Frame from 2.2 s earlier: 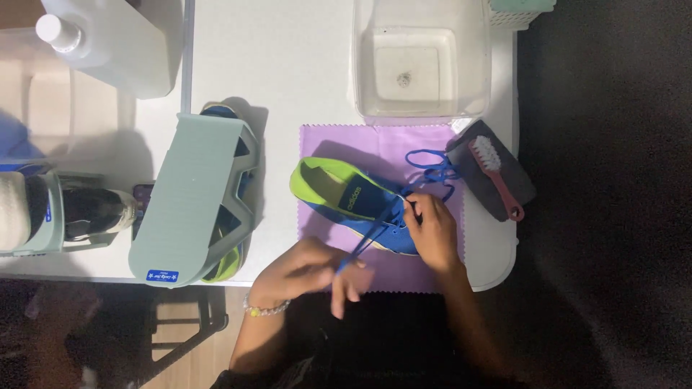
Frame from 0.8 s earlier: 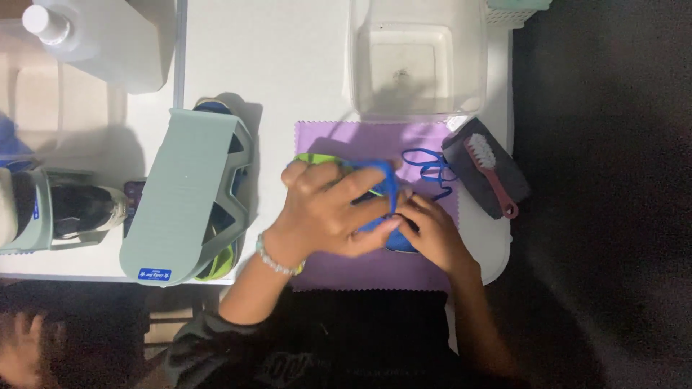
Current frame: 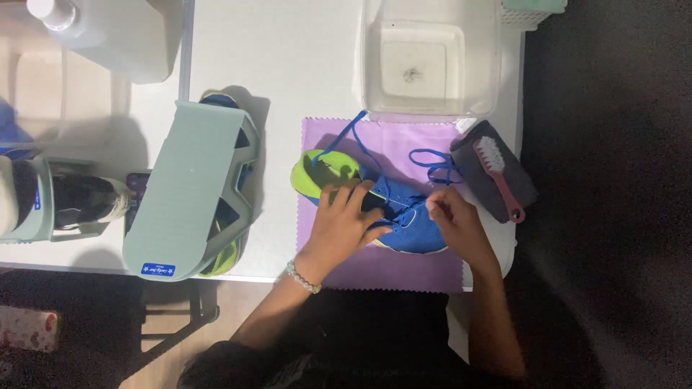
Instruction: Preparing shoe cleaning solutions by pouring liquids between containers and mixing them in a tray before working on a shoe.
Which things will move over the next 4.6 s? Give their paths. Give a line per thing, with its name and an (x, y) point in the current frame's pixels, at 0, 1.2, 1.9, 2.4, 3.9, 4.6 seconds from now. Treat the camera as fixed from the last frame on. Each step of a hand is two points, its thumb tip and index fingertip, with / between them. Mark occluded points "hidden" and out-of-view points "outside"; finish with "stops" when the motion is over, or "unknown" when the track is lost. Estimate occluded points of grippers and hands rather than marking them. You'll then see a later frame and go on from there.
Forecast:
blue shoelace: (416, 194) (406, 212) (416, 194) (413, 203) (433, 184) (429, 193)
left hand: (392, 227)/(378, 213) (287, 294)/(311, 278) (359, 226)/(370, 202) (352, 218)/(361, 219) (401, 215)/(391, 211) (395, 208)/(398, 209)
right hand: (431, 204)/(427, 203) (475, 179)/(470, 177) (407, 207)/(404, 209) (417, 216)/(404, 206) (441, 210)/(444, 203) (412, 213)/(427, 214)

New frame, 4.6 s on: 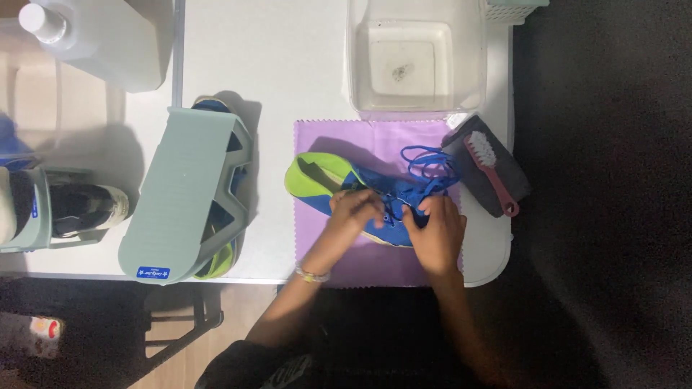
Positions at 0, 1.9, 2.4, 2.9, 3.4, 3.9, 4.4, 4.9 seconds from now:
blue shoelace: (422, 189) (257, 239) (329, 201) (333, 231) (313, 218) (332, 219) (297, 267) (401, 280)
left hand: (388, 205)/(391, 206) outside/(22, 374) (351, 222)/(355, 177) (371, 209)/(381, 181) (378, 246)/(383, 213) (381, 257)/(369, 253) (243, 294)/(245, 288) (408, 319)/(409, 308)
right hand: (407, 210)/(422, 210) (385, 213)/(380, 201) (380, 206)/(382, 207) (367, 259)/(364, 254) (412, 201)/(423, 192) (424, 188)/(429, 190) (419, 193)/(422, 187) (349, 233)/(338, 214)

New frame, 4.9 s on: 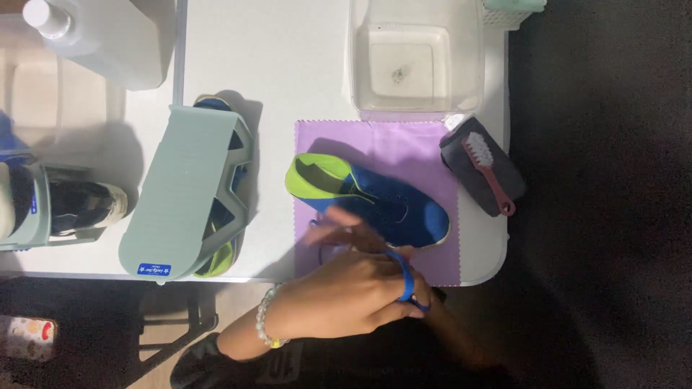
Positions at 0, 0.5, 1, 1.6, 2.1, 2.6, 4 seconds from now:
blue shoelace: (404, 276) (376, 240) (385, 227) (342, 186) (374, 213) (364, 207) (305, 101)
left hand: (414, 310)/(415, 300) (314, 240)/(320, 227) (393, 257)/(396, 234) (340, 181)/(347, 190) (393, 247)/(376, 200) (350, 210)/(363, 189) (366, 220)/(336, 190)
right hand: (352, 231)/(340, 213) (408, 266)/(418, 260) (360, 226)/(361, 227) (339, 232)/(338, 230) (373, 210)/(372, 212) (354, 226)/(345, 203) (490, 203)/(501, 186)

